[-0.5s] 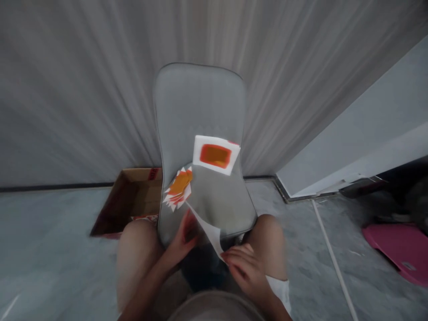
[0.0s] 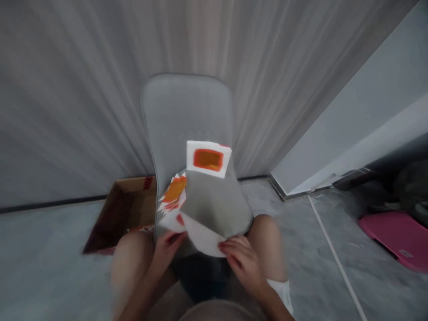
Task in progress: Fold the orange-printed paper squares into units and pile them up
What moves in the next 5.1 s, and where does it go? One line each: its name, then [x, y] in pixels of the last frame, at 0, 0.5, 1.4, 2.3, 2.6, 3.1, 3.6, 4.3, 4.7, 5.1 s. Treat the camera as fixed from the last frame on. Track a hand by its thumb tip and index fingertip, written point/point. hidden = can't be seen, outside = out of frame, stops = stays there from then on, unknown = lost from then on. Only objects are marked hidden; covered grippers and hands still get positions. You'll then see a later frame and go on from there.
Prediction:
orange-printed white paper square: [200, 235] [209, 222] [207, 213] stops
left hand: [184, 232]/[185, 229] [186, 225]/[191, 221] [189, 219]/[189, 219] [196, 226]/[199, 214] [200, 230]/[204, 216] [200, 227]/[202, 214] [198, 225]/[201, 212] [197, 228]/[202, 217] [200, 222]/[204, 213] [206, 221]/[206, 208]

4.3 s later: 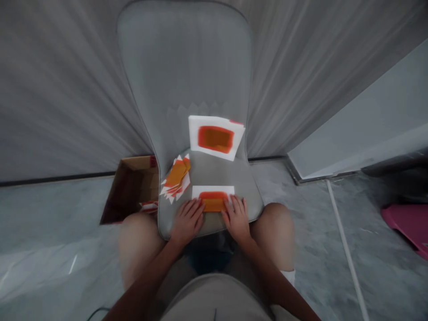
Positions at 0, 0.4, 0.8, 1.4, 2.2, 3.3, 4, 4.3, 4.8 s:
left hand: [201, 215]/[206, 204] [203, 209]/[208, 200] [210, 208]/[211, 194] [208, 208]/[209, 195] [208, 206]/[209, 194] [207, 205]/[209, 193] [207, 204]/[209, 193] [208, 205]/[210, 193] [209, 206]/[212, 195]
right hand: [224, 209]/[224, 199] [225, 209]/[223, 199] [226, 208]/[223, 198] [226, 208]/[224, 198] [226, 208]/[225, 196] [225, 208]/[226, 196] [236, 205]/[235, 210] [238, 207]/[235, 214] [234, 208]/[234, 196]

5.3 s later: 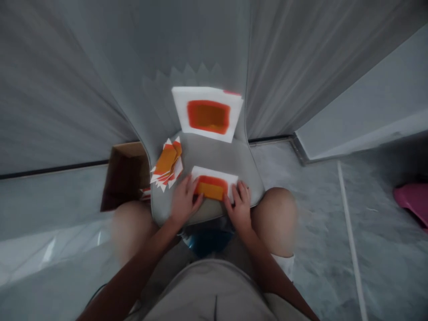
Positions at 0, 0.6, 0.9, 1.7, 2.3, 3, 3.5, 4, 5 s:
left hand: [201, 193]/[197, 178] [194, 189]/[188, 179] [192, 190]/[184, 180] [193, 191]/[189, 182] [192, 190]/[191, 182] [192, 192]/[191, 185] [192, 192]/[192, 185] [193, 193]/[194, 184] [204, 195]/[204, 182]

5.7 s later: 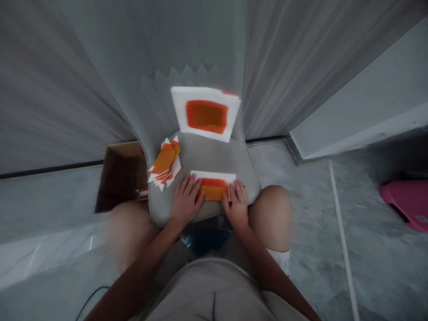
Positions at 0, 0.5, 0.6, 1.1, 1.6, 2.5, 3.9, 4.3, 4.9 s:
left hand: [202, 193]/[201, 180] [193, 192]/[184, 182] [193, 192]/[184, 182] [190, 188]/[186, 182] [188, 187]/[185, 182] [197, 192]/[201, 181] [201, 198]/[199, 181] [201, 197]/[200, 180] [198, 196]/[196, 178]

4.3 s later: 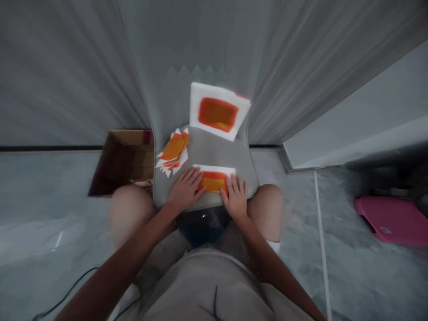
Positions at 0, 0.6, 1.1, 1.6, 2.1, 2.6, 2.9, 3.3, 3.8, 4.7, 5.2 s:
orange-printed white paper square: [214, 180] [215, 180] [214, 177] [214, 178] [214, 178] [214, 179] [213, 179] [214, 180] [217, 188] [218, 192] [221, 191]
left hand: [204, 187]/[204, 172] [201, 185]/[201, 169] [199, 184]/[200, 169] [202, 189]/[202, 171] [238, 215]/[239, 195] [204, 205]/[201, 187] [204, 205]/[201, 188] [203, 208]/[201, 190] [205, 209]/[212, 197] [201, 204]/[206, 200] [207, 192]/[207, 187]
right hand: [222, 189]/[226, 175] [226, 190]/[230, 176] [194, 200]/[201, 183] [223, 199]/[233, 183] [228, 198]/[231, 183] [224, 199]/[233, 184] [223, 199]/[234, 183] [209, 203]/[212, 186] [234, 203]/[229, 188] [245, 197]/[242, 197] [241, 191]/[235, 194]

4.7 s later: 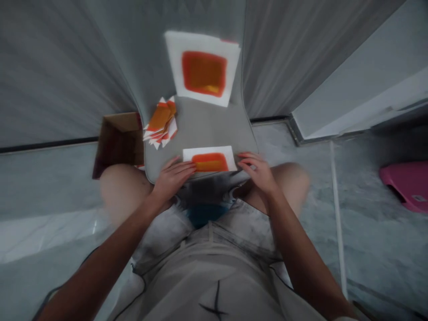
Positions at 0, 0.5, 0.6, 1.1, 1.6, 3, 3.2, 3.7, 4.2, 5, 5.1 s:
left hand: [192, 173]/[198, 170] [197, 160]/[199, 157] [197, 160]/[200, 154] [209, 172]/[217, 159] [211, 169]/[215, 156] [211, 166]/[213, 152] [211, 166]/[213, 152] [211, 166]/[213, 150] [207, 168]/[201, 149] stops
right hand: [239, 162]/[237, 164] [233, 156]/[229, 162] [232, 153]/[229, 160] [232, 151]/[229, 154] [219, 162]/[220, 151] [218, 163]/[220, 149] [218, 164]/[220, 149] [217, 164]/[221, 149] [220, 164]/[229, 148] [223, 173]/[229, 156] [222, 174]/[229, 157]

